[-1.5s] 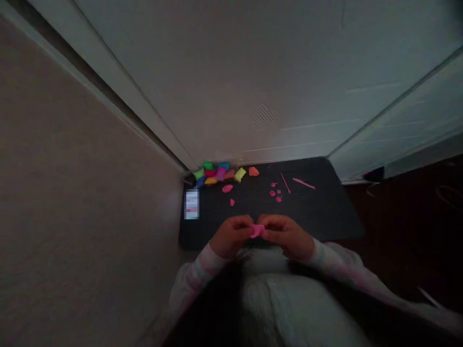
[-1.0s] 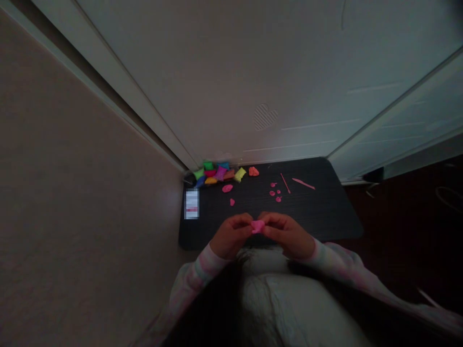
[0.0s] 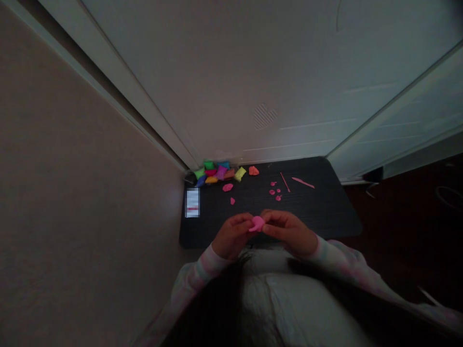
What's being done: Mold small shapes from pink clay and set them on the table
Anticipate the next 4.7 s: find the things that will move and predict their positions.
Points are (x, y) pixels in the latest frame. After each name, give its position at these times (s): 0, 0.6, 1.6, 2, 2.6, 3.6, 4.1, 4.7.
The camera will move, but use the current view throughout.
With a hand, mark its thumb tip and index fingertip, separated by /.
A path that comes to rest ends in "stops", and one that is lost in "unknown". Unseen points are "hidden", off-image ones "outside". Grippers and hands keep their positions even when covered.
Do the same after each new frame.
pink clay piece with stem: (258, 224) (259, 217) (259, 214) (259, 212) (258, 215) (259, 225) stops
left hand: (254, 224)/(255, 223) (257, 218)/(257, 219) (256, 217)/(256, 217) (256, 213)/(257, 215) (252, 216)/(256, 216) (258, 220)/(256, 225) stops
right hand: (261, 229)/(260, 230) (261, 221)/(258, 223) (262, 215)/(261, 220) (263, 214)/(261, 218) (262, 216)/(259, 220) (260, 223)/(264, 227) (264, 216)/(265, 229) (261, 223)/(264, 231)

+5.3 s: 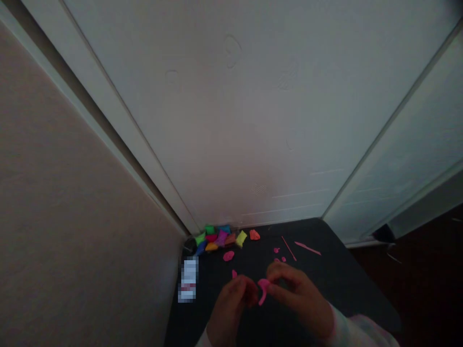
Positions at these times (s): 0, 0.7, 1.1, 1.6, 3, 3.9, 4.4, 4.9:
pink clay piece with stem: (263, 287) (276, 295) (280, 317) (291, 327) (229, 292) (226, 300) (252, 301) (288, 297)
left hand: (245, 275)/(256, 294) (269, 296)/(274, 293) (270, 323)/(274, 318) (289, 332)/(287, 324) (226, 292)/(228, 293) (224, 305)/(229, 305) (245, 303)/(250, 305) (279, 298)/(284, 308)
right hand: (264, 286)/(268, 295) (288, 305)/(278, 303) (290, 330)/(281, 329) (300, 340)/(293, 338) (241, 296)/(235, 287) (235, 308)/(229, 307) (263, 306)/(256, 306) (298, 304)/(292, 302)

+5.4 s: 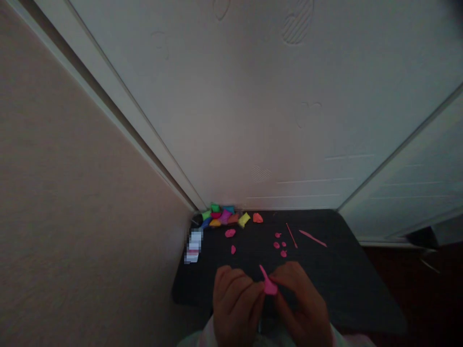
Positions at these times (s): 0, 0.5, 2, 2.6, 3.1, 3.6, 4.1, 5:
pink clay piece with stem: (269, 285) (271, 286) (258, 281) (263, 286) (247, 297) (236, 309) (241, 306) (243, 299)
left hand: (259, 287)/(264, 290) (263, 290)/(268, 293) (258, 275)/(260, 275) (260, 281)/(260, 278) (246, 291)/(247, 290) (233, 303)/(235, 302) (239, 301)/(241, 302) (242, 295)/(242, 293)
right hand: (277, 290)/(270, 286) (276, 290)/(272, 286) (265, 281)/(258, 281) (269, 287)/(263, 286) (255, 296)/(245, 293) (243, 307)/(236, 303) (248, 307)/(241, 303) (251, 300)/(247, 305)

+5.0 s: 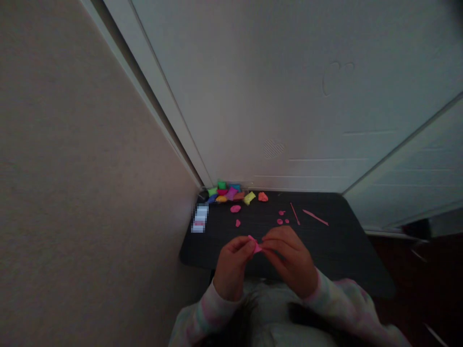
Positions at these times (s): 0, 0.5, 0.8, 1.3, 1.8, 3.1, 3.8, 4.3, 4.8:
pink clay piece with stem: (256, 246) (257, 244) (257, 244) (260, 246) (261, 247) (265, 245) (263, 245) (266, 246) (267, 247)
left hand: (256, 243)/(254, 243) (257, 239)/(256, 242) (258, 240)/(257, 242) (261, 240)/(260, 242) (260, 242)/(260, 244) (263, 241)/(263, 240) (262, 242)/(260, 239) (265, 242)/(264, 242) (267, 244)/(265, 245)
right hand: (264, 246)/(261, 249) (264, 246)/(260, 249) (265, 248)/(259, 252) (267, 245)/(261, 244) (268, 246)/(261, 246) (270, 243)/(266, 239) (271, 243)/(264, 242) (267, 245)/(265, 243) (266, 247)/(266, 246)

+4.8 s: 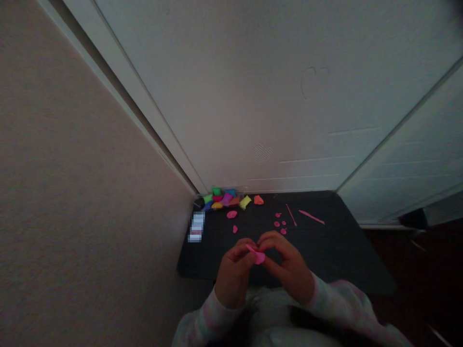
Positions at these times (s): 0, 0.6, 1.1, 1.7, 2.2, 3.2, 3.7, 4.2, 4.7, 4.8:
pink clay piece with stem: (258, 256) (260, 258) (257, 267) (258, 272) (259, 266) (251, 235) (234, 218) (225, 216) (226, 222) (227, 224)
left hand: (257, 253)/(256, 254) (258, 258)/(256, 253) (257, 264)/(254, 264) (257, 269)/(254, 264) (259, 263)/(258, 259) (249, 232)/(251, 231) (234, 214)/(237, 213) (223, 211)/(226, 213) stops
right hand: (258, 256)/(258, 255) (265, 258)/(260, 258) (263, 265)/(256, 267) (264, 270)/(258, 272) (266, 264)/(260, 263) (257, 236)/(253, 236) (241, 219)/(234, 218) (230, 217)/(223, 217) (232, 224)/(226, 223) (232, 225)/(227, 224)

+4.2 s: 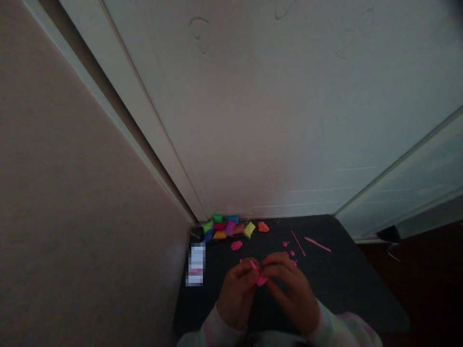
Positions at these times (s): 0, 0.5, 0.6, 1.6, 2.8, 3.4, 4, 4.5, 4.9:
pink clay piece with stem: (260, 277) (264, 287) (266, 289) (282, 291) (284, 298) (283, 287) (281, 282) (285, 293) (287, 300)
left hand: (259, 271)/(259, 272) (259, 275)/(260, 274) (260, 277)/(261, 274) (274, 292)/(277, 280) (274, 294)/(277, 294) (270, 285)/(274, 285) (267, 281)/(268, 280) (275, 292)/(277, 288) (282, 303)/(282, 296)
right hand: (266, 277)/(260, 280) (270, 288)/(265, 289) (271, 289)/(267, 291) (282, 295)/(283, 291) (282, 299)/(284, 297) (282, 290)/(283, 287) (279, 284)/(281, 281) (284, 293)/(285, 291) (287, 298)/(285, 297)

